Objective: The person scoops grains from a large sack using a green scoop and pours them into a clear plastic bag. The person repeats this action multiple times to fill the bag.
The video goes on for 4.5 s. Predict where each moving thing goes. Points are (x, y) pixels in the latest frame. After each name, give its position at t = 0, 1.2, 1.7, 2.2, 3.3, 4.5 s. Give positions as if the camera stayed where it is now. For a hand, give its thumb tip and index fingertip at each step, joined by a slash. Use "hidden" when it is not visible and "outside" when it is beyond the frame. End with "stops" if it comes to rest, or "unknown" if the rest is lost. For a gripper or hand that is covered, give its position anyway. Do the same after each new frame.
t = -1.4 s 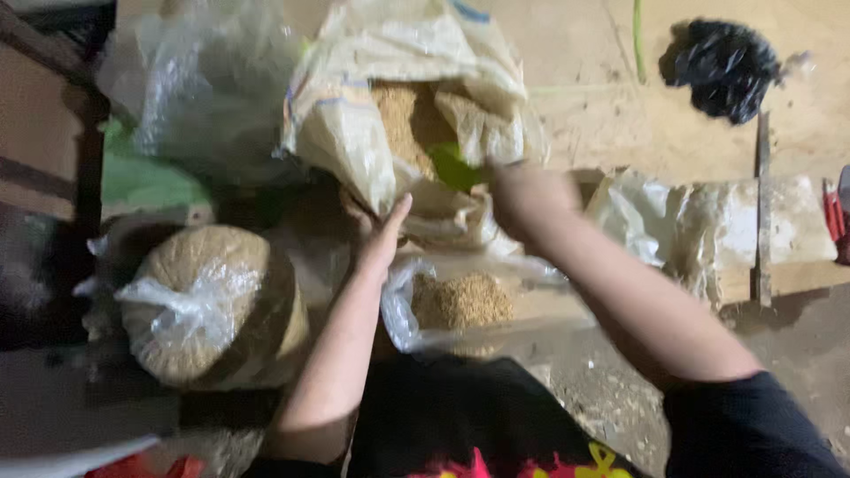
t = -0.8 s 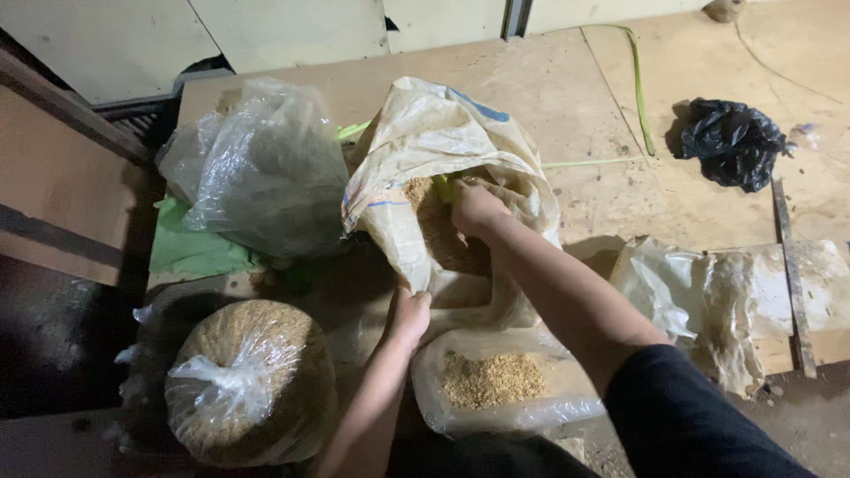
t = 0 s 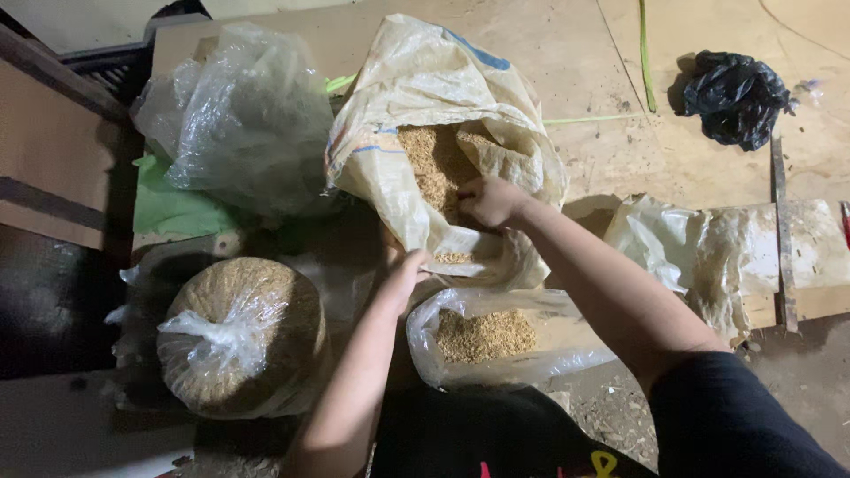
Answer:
green plastic scoop: hidden (533, 297) (540, 288) (461, 179) hidden (524, 218)
large woven grain sack: (445, 153) (448, 181) (448, 181) (439, 157) (444, 153) (487, 190)
open clear plastic bag: (498, 339) (491, 328) (500, 335) (502, 336) (502, 336) (509, 324)
left hand: (424, 256)/(393, 223) (441, 292)/(440, 298) (443, 294)/(430, 273) (429, 232)/(370, 215) (404, 236)/(404, 239) (433, 279)/(428, 276)
right hand: (464, 208)/(459, 201) (570, 308)/(551, 294) (582, 297)/(563, 273) (496, 193)/(492, 178) (457, 213)/(443, 205) (556, 226)/(536, 223)

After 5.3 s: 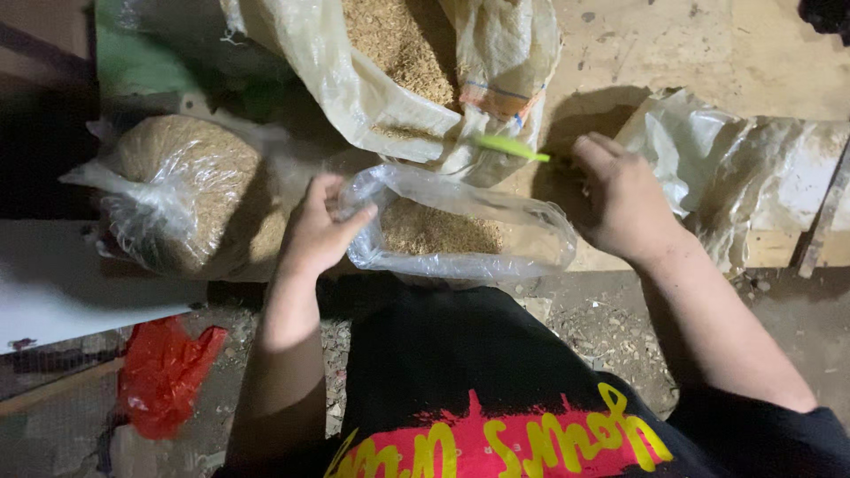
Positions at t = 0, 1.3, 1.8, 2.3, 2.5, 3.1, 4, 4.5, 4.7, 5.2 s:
green plastic scoop: (518, 149) (456, 98) (453, 83) (451, 68) (441, 96) (489, 127) (497, 197) (479, 123) (448, 113) (428, 85)
large woven grain sack: (405, 53) outside (416, 8) outside stops
open clear plastic bag: (454, 226) (422, 229) (422, 229) (422, 229) (422, 229) (458, 229) (453, 231) (448, 230) (432, 232) (426, 230)
left hand: (372, 212)/(336, 182) (383, 131)/(378, 96) (385, 149)/(393, 119) (366, 158)/(337, 111) (363, 182)/(335, 142) (378, 190)/(359, 155) (357, 196)/(348, 177) (368, 201)/(362, 178) stops
right hand: (551, 193)/(554, 162) (485, 106)/(473, 107) (427, 103)/(426, 102) (459, 104)/(463, 93) (456, 109)/(461, 103) (531, 149)/(515, 135) (550, 230)/(541, 205) (522, 153)/(513, 137) (476, 127)/(474, 119) (455, 109)/(456, 101)

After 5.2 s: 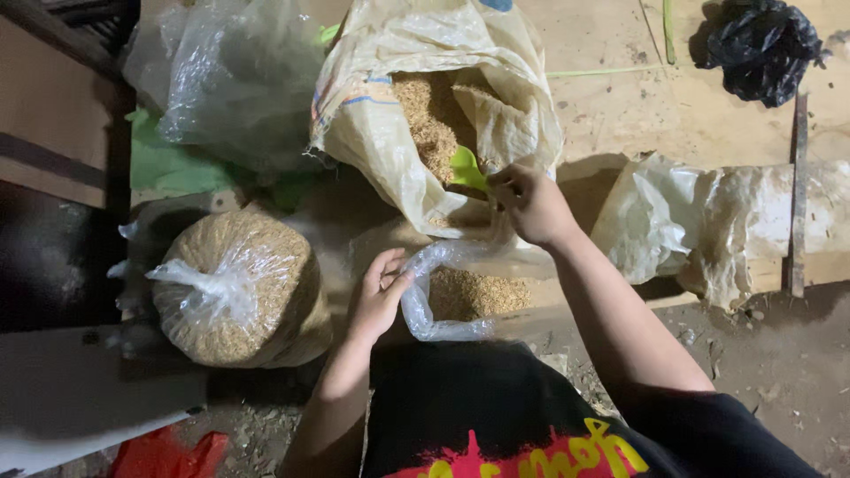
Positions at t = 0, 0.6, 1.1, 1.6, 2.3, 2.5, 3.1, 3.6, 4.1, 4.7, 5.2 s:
green plastic scoop: (470, 173) (524, 219) (520, 250) (462, 166) (452, 146) (484, 149) (523, 250) (516, 171) (434, 146) (445, 154) (508, 182)
open clear plastic bag: (481, 292) (499, 287) (496, 286) (483, 291) (484, 293) (492, 293) (484, 288) (497, 290) (477, 291) (481, 295) (509, 293)
left hand: (410, 273)/(403, 251) (427, 261)/(416, 238) (423, 250)/(417, 239) (413, 267)/(393, 232) (405, 265)/(391, 233) (410, 262)/(397, 232) (414, 250)/(403, 228) (406, 256)/(389, 229) (426, 270)/(411, 239) (419, 264)/(405, 234) (427, 262)/(420, 238)
right hand: (495, 189)/(493, 183) (580, 242)/(570, 234) (577, 273)/(571, 257) (493, 180)/(497, 177) (482, 165)/(479, 155) (524, 171)/(512, 156) (576, 276)/(570, 259) (559, 199)/(555, 181) (453, 158)/(464, 163) (485, 170)/(478, 166) (565, 206)/(548, 195)

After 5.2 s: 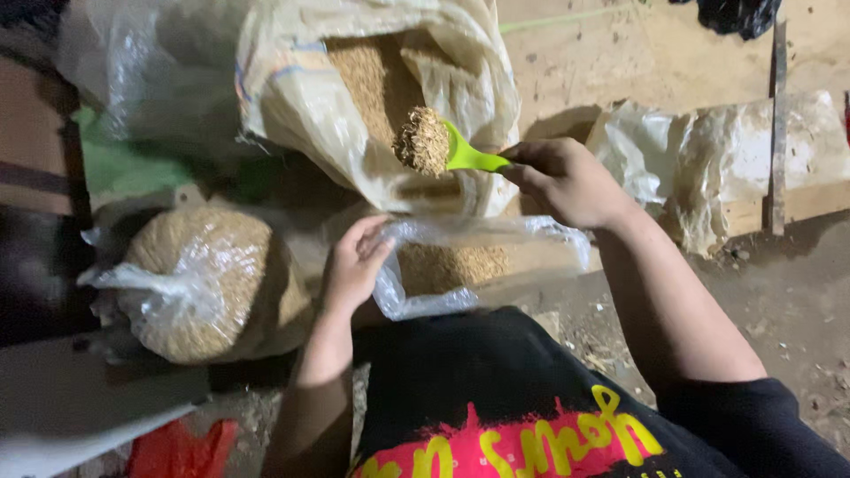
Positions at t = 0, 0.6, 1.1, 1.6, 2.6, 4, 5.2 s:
green plastic scoop: (460, 153) (483, 200) (458, 138) (407, 100) (402, 97) (500, 136) (380, 116)
large woven grain sack: (382, 86) (382, 86) (382, 86) (382, 86) (381, 66) (381, 83) (392, 56)
open clear plastic bag: (471, 267) (457, 257) (451, 262) (455, 265) (455, 265) (471, 258) (451, 270)
left hand: (391, 242)/(383, 218) (389, 238)/(370, 217) (382, 264)/(371, 255) (388, 239)/(356, 205) (376, 207)/(348, 173) (387, 226)/(355, 201) (364, 172)/(336, 135)
right hand: (518, 173)/(502, 162) (541, 229)/(529, 205) (490, 149)/(487, 147) (433, 125)/(442, 118) (444, 117)/(431, 109) (551, 179)/(541, 148) (398, 134)/(394, 117)

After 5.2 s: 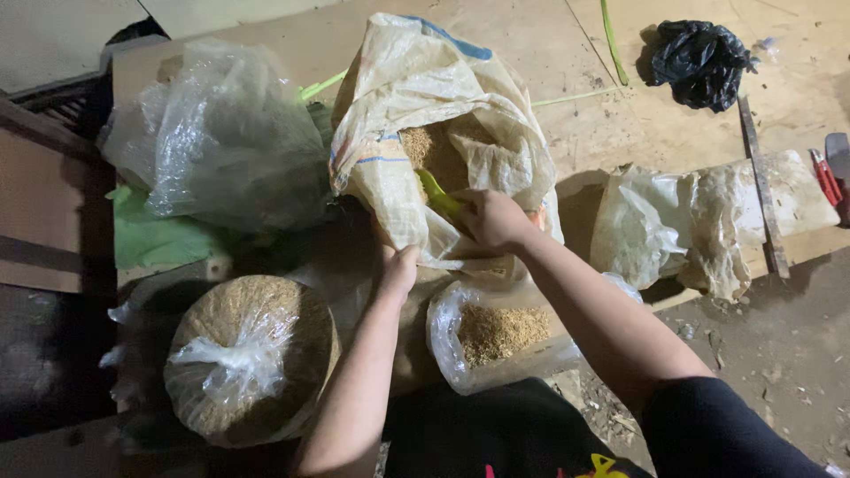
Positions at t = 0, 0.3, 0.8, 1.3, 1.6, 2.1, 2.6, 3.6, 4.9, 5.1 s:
green plastic scoop: (440, 197) (441, 208) (489, 175) (554, 266) (566, 282) (544, 227) (523, 182) (462, 219) (574, 290) (572, 286)
large woven grain sack: (442, 146) (442, 148) (449, 169) (449, 169) (449, 169) (449, 169) (447, 158) (444, 154) (564, 199) (564, 199)
open clear plastic bag: (511, 333) (511, 333) (511, 333) (518, 315) (528, 317) (519, 322) (506, 332) (506, 332) (531, 316) (537, 317)
left hand: (415, 244)/(387, 211) (420, 244)/(402, 214) (423, 270)/(382, 238) (446, 304)/(425, 286) (459, 321)/(436, 304) (445, 327)/(409, 303) (446, 234)/(368, 219) (442, 250)/(399, 215) (461, 287)/(450, 281) (469, 303)/(447, 289)
right hand: (458, 211)/(450, 197) (465, 219)/(455, 207) (527, 191)/(507, 182) (601, 282)/(581, 264) (623, 302)/(605, 280) (584, 252)/(570, 231) (558, 208)/(553, 202) (472, 224)/(465, 215) (627, 306)/(605, 284) (630, 305)/(621, 293)

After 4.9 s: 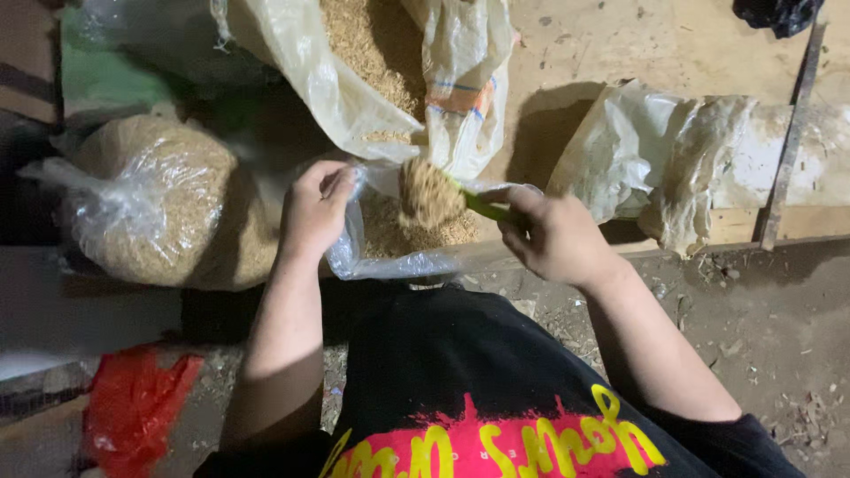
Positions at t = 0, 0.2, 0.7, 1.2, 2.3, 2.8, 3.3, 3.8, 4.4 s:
green plastic scoop: (462, 199) (453, 192) (463, 120) (457, 85) (384, 88) (391, 102) (413, 81) (437, 151) (444, 197)
large woven grain sack: (382, 56) (382, 56) (382, 56) outside outside (364, 10) (368, 39) stops
open clear plastic bag: (425, 223) (428, 225) (424, 225) (406, 232) (406, 232) (406, 232) (406, 232) (410, 223) (430, 215)
left hand: (352, 177)/(348, 169) (356, 194)/(341, 177) (359, 187)/(325, 157) (365, 133)/(317, 98) (367, 172)/(355, 119) (365, 168)/(349, 116) (361, 204)/(328, 153) (348, 179)/(314, 136) (351, 179)/(325, 146)
right hand: (514, 227)/(497, 199) (514, 226)/(505, 209) (501, 155)/(489, 128) (472, 127)/(473, 116) (398, 115)/(402, 100) (407, 121)/(408, 112) (449, 109)/(436, 93) (488, 183)/(472, 161) (496, 235)/(485, 214)

